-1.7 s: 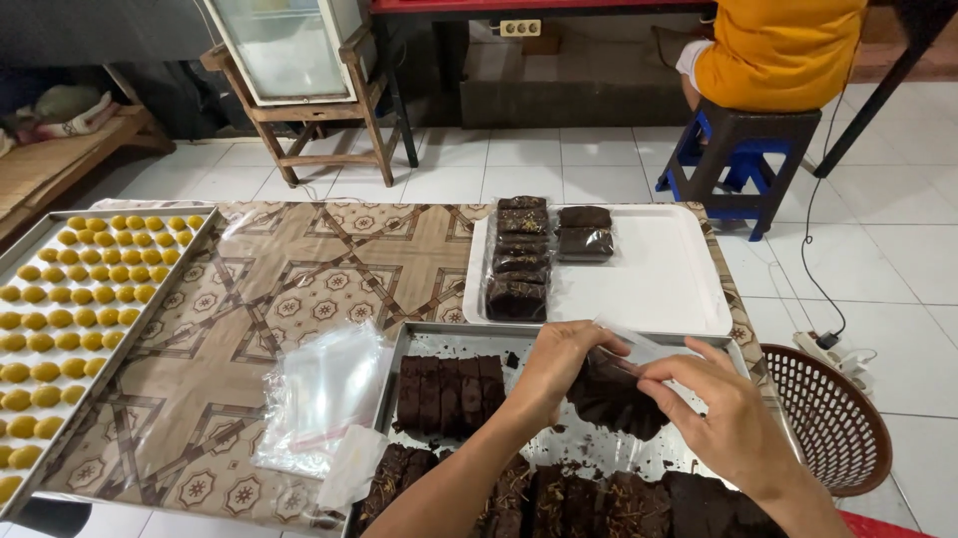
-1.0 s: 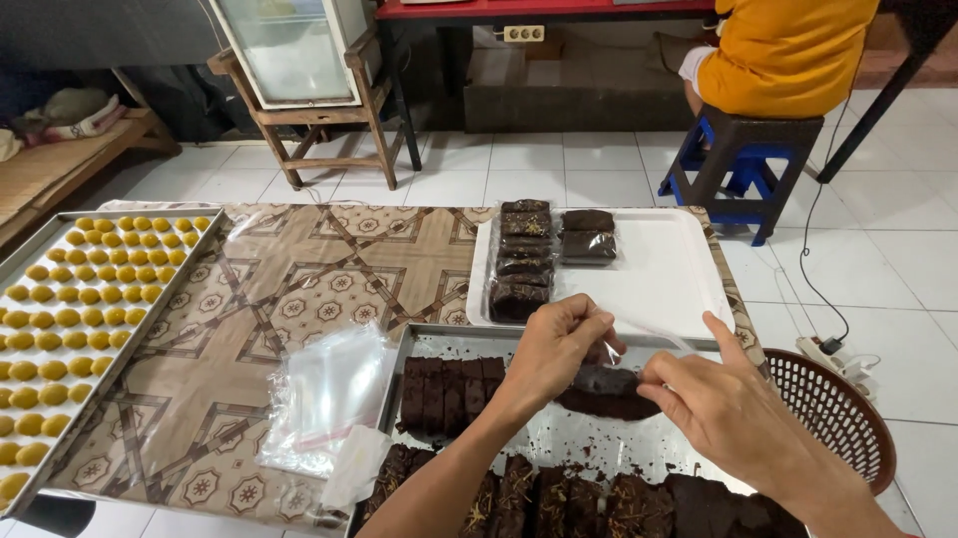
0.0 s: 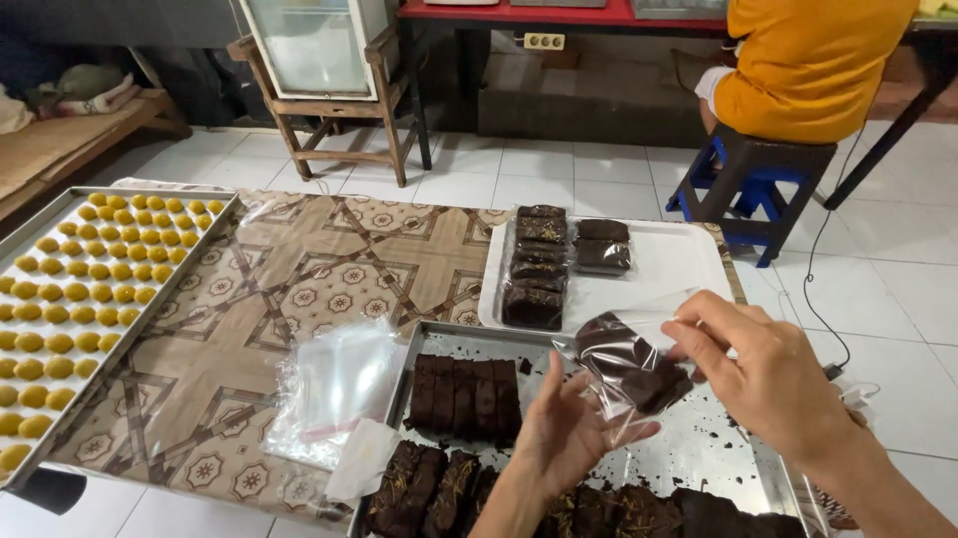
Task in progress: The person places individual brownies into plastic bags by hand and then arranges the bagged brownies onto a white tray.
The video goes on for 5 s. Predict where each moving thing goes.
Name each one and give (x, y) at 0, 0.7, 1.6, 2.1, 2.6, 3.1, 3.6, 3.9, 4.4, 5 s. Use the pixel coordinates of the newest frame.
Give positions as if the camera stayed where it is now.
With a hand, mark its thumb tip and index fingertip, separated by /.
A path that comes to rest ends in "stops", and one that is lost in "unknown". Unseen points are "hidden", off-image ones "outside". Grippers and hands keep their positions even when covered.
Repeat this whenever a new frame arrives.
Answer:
brownie in clear plastic bag: (632, 362) (623, 382) (629, 386) (656, 383) (650, 385) (652, 401) (614, 420) (600, 422) (620, 466) (624, 485)
left hand: (560, 353)/(625, 363) (570, 368)/(587, 359) (641, 426)/(609, 375) (646, 452)/(605, 381) (603, 430)/(598, 407) (605, 441)/(600, 449) (591, 426)/(600, 398) (607, 449)/(595, 410) (586, 415)/(602, 418) (609, 418)/(604, 439)
right hand: (672, 341)/(677, 342) (672, 401)/(662, 409) (654, 452)/(643, 415) (659, 436)/(651, 400) (664, 431)/(638, 400) (655, 434)/(641, 405) (653, 434)/(646, 410) (648, 435)/(640, 414) (663, 450)/(645, 437) (683, 463)/(688, 464)

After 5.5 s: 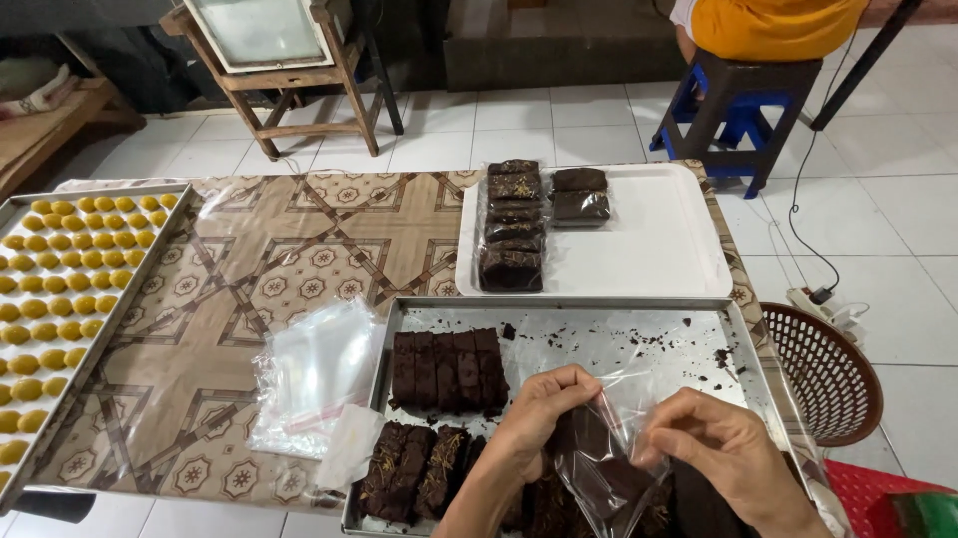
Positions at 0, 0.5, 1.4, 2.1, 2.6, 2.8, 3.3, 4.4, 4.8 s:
brownie in clear plastic bag: (605, 454) (605, 449) (618, 408) (610, 387) (631, 395) (633, 395) (642, 400) (612, 394) (576, 387)
left hand: (603, 385)/(600, 401) (599, 367)/(596, 386) (612, 348)/(605, 369) (580, 318)/(588, 336) (594, 339)/(592, 319) (607, 338)/(609, 331) (610, 330)/(617, 334) (614, 351)/(625, 345) (576, 350)/(587, 344)
right hand: (653, 440)/(647, 443) (648, 434)/(662, 440) (668, 383)/(661, 397) (654, 394)/(649, 373) (639, 390)/(632, 382) (643, 398)/(634, 386) (651, 404)/(646, 395) (634, 338)/(630, 340) (656, 331)/(651, 323)

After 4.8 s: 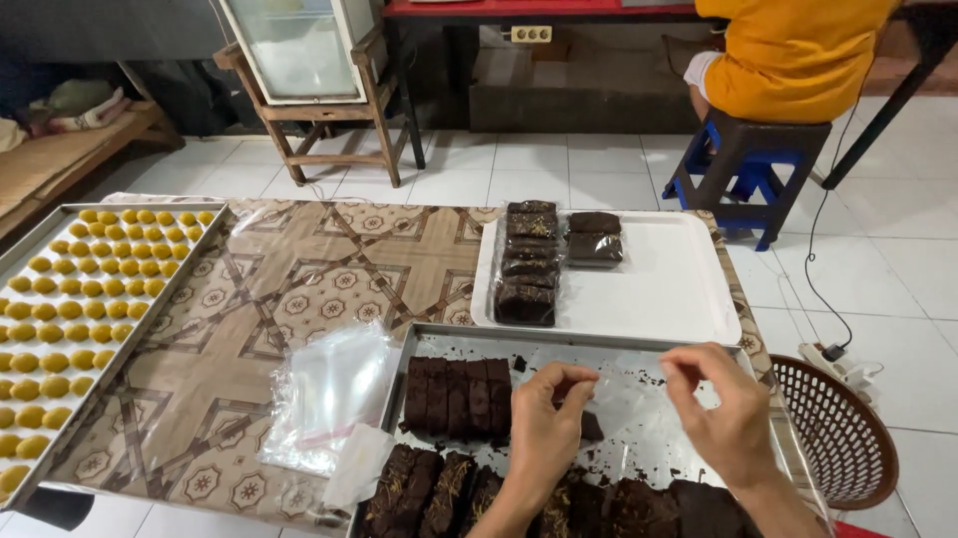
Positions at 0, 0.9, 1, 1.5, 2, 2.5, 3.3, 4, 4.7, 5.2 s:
brownie in clear plastic bag: (587, 421) (567, 412) (546, 393) (566, 418) (602, 424) (603, 408) (600, 413) (622, 409) stops
left hand: (588, 385)/(599, 380) (557, 382)/(563, 374) (550, 378)/(557, 370) (556, 384)/(562, 377) (587, 377)/(577, 360) (525, 372)/(515, 349) (554, 362)/(561, 373) (583, 380)/(582, 395) (573, 364)/(579, 380) (573, 366)/(574, 385)
right hand: (667, 371)/(662, 363) (725, 365)/(724, 374) (747, 381)/(746, 386) (757, 380)/(750, 352) (568, 437)/(592, 387) (649, 389)/(642, 384) (648, 382)/(644, 380) (666, 366)/(663, 369) (659, 371)/(652, 378) (643, 372)/(645, 378)

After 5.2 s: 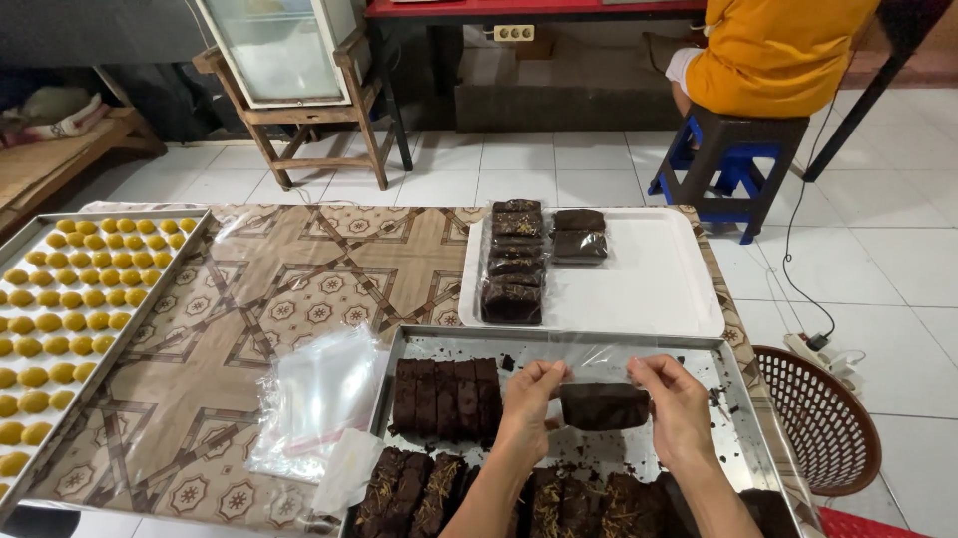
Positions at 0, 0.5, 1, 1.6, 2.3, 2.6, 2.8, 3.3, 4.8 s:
brownie in clear plastic bag: (603, 403) (614, 373) (622, 370) (620, 362) (614, 363) (612, 363) (610, 361) (609, 364) (596, 281)
left hand: (561, 361)/(561, 380) (573, 358)/(566, 370) (587, 356)/(575, 370) (578, 360)/(574, 378) (571, 361)/(565, 383) (569, 363)/(560, 382) (566, 366)/(548, 357) (562, 364)/(572, 344) (318, 492)/(325, 477)
right hand: (630, 366)/(632, 371) (658, 354)/(655, 354) (670, 349)/(670, 355) (668, 348)/(670, 367) (659, 351)/(664, 379) (657, 353)/(664, 372) (659, 354)/(668, 366) (654, 350)/(646, 320) (634, 254)/(630, 249)

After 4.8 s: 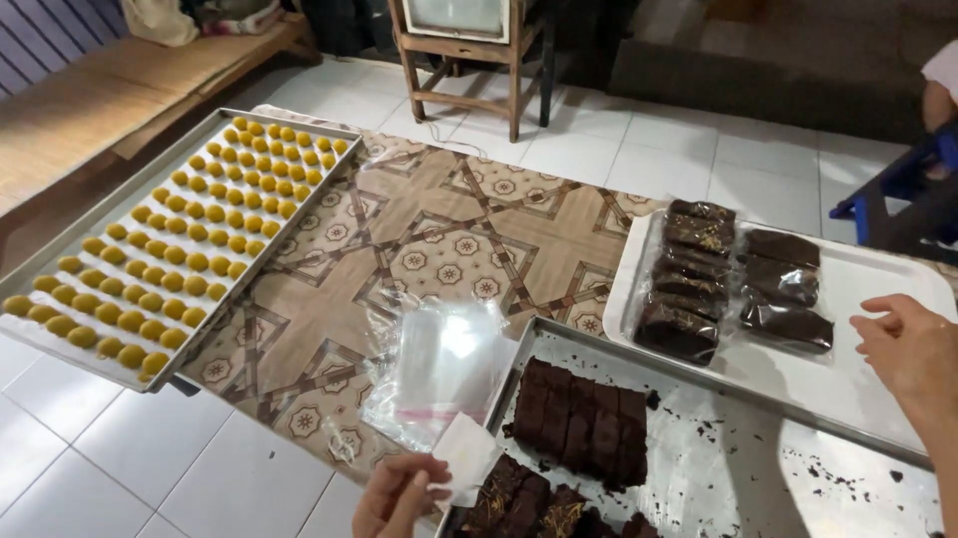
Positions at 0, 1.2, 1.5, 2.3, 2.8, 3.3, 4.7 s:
empty clear plastic bag: hidden (455, 373) (457, 426) outside outside outside outside
left hand: (429, 483)/(437, 468) (445, 369)/(450, 374) (472, 426)/(476, 435) outside outside outside outside
right hand: (866, 319)/(859, 310) outside outside outside outside outside outside

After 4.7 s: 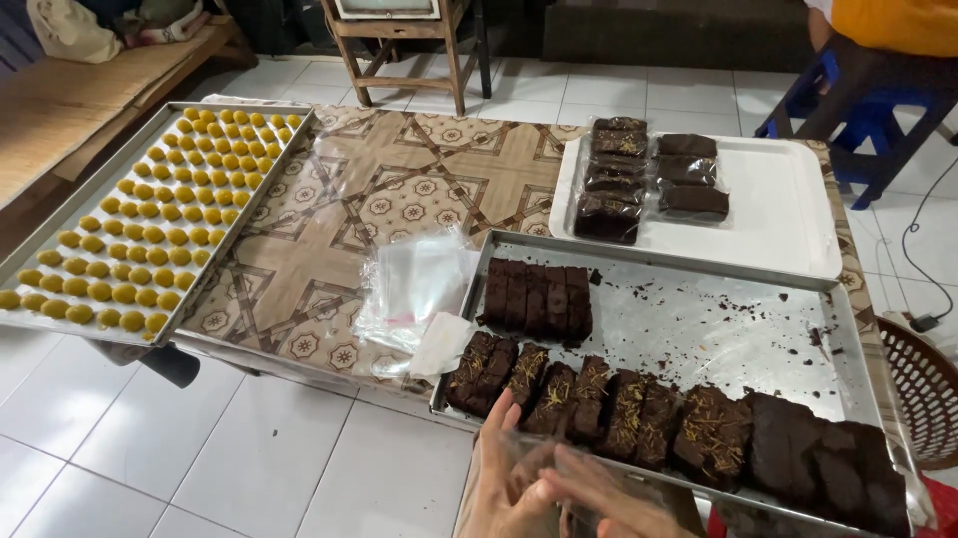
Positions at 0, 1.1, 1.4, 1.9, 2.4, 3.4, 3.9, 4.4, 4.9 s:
empty clear plastic bag: (536, 481) (511, 412) (496, 411) (477, 400) (479, 398) (465, 406) (460, 408) (470, 384) (527, 303)
brownie slice with nut topping: (579, 302) (579, 302) (579, 302) (579, 302) (578, 300) (583, 288) (572, 281) (608, 288) (658, 295)
left hand: (548, 478)/(508, 394) (458, 384)/(479, 366) (435, 380)/(459, 372) (420, 372)/(442, 364) (420, 371)/(442, 363) (411, 380)/(434, 370) (403, 382)/(428, 371) (410, 368)/(425, 356) (490, 279)/(492, 271)
right hand: (599, 519)/(549, 473) (573, 523)/(537, 447) (633, 434)/(617, 385) (566, 348)/(577, 262) (572, 339)/(572, 264) (580, 319)/(591, 255) (588, 308)/(568, 258) (606, 297)/(610, 260) (662, 304)/(661, 263)

